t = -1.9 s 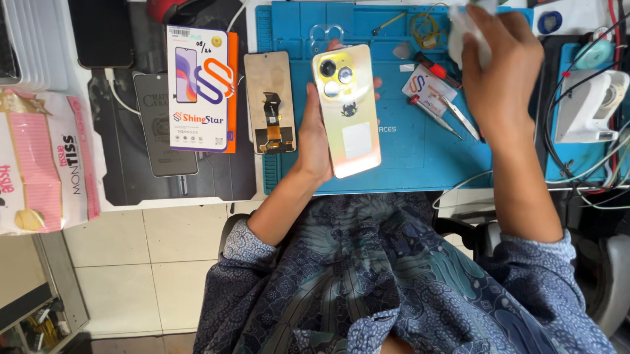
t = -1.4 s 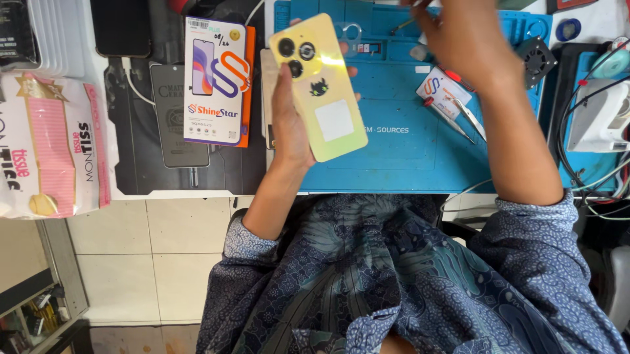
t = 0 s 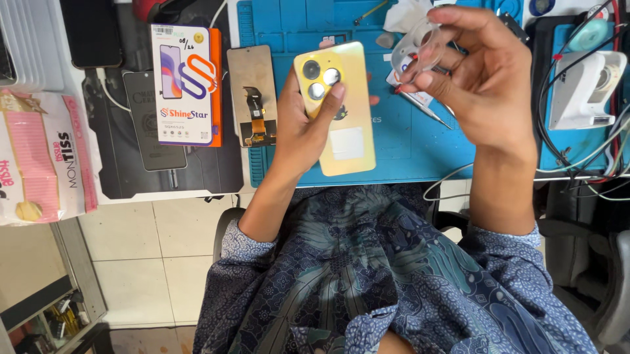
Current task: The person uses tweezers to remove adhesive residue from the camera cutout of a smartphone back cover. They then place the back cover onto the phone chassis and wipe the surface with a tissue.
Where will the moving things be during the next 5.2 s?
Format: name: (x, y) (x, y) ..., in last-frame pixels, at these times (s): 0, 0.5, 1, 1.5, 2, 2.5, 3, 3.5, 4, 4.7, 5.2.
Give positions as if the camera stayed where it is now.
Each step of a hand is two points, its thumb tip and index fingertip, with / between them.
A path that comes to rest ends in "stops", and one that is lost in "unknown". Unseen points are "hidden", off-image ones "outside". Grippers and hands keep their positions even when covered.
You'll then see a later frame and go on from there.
yellow smartphone: (336, 109) (360, 102) (364, 100) (371, 100) (372, 105) (372, 105) (373, 108) (372, 110) (377, 111) (381, 118) (383, 114)
clear plastic camera cover: (417, 51) (388, 64) (391, 60) (363, 68) (363, 72) (363, 74) (363, 76) (364, 78) (369, 81) (373, 84) (375, 82)
left hand: (343, 89)/(334, 49) (356, 109)/(344, 44) (347, 92)/(351, 36) (350, 71)/(363, 44) (343, 73)/(364, 47) (345, 77)/(363, 52) (346, 78)/(361, 53) (348, 81)/(359, 46) (353, 83)/(368, 55) (360, 86)/(375, 62) (359, 85)/(374, 70)
right hand: (418, 76)/(436, 17) (399, 79)/(425, 42) (399, 72)/(413, 64) (371, 106)/(367, 90) (374, 88)/(392, 59) (382, 74)/(380, 34) (382, 79)/(385, 39) (382, 87)/(394, 31) (385, 86)/(387, 43) (389, 73)/(390, 53) (385, 64)/(388, 46)

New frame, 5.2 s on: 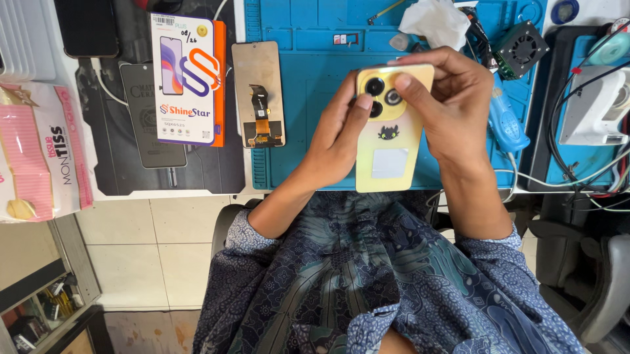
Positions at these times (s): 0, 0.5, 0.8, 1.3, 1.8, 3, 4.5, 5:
yellow smartphone: (391, 128) (383, 118) (388, 119) (383, 132) (384, 136) (387, 113) (359, 114) (340, 123)
clear plastic camera cover: (385, 94) (373, 83) (379, 83) (383, 97) (385, 100) (378, 79) hidden hidden
thin silver screwdriver with red cap: hidden hidden hidden hidden hidden hidden (420, 131) (395, 103)
left hand: (368, 96)/(384, 80) (364, 99)/(363, 43) (374, 105)/(362, 49) (387, 102)/(385, 74) (383, 100)/(386, 72) (365, 85)/(379, 57) (347, 71)/(346, 49) (343, 92)/(349, 71)
right hand: (397, 76)/(401, 57) (390, 103)/(393, 57) (397, 98)/(397, 62) (405, 81)/(401, 77) (400, 81)/(401, 84) (396, 93)/(410, 49) (389, 140)/(354, 109) (405, 114)/(412, 100)

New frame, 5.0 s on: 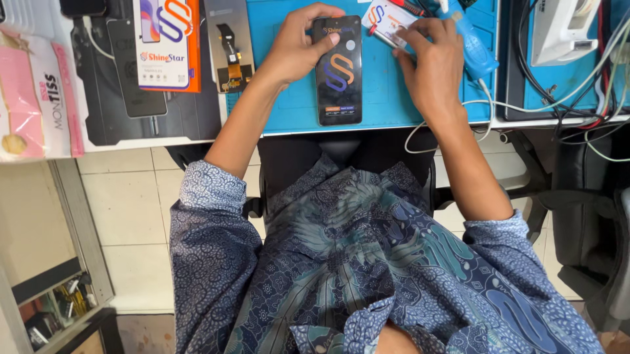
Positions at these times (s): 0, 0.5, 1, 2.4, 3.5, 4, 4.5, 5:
yellow smartphone: (339, 71) (344, 82) (352, 70) stops
thin silver screwdriver with red cap: (392, 42) (408, 25) (428, 28) (428, 28) hidden hidden hidden hidden
left hand: (338, 37)/(343, 16) (337, 117)/(340, 17) (333, 138)/(343, 15) outside (342, 137)/(328, 18) outside outside outside
right hand: (402, 50)/(406, 29) (399, 59)/(401, 39) (378, 67)/(386, 29) (360, 86)/(378, 37) (390, 37)/(397, 23) outside/(384, 4) outside outside

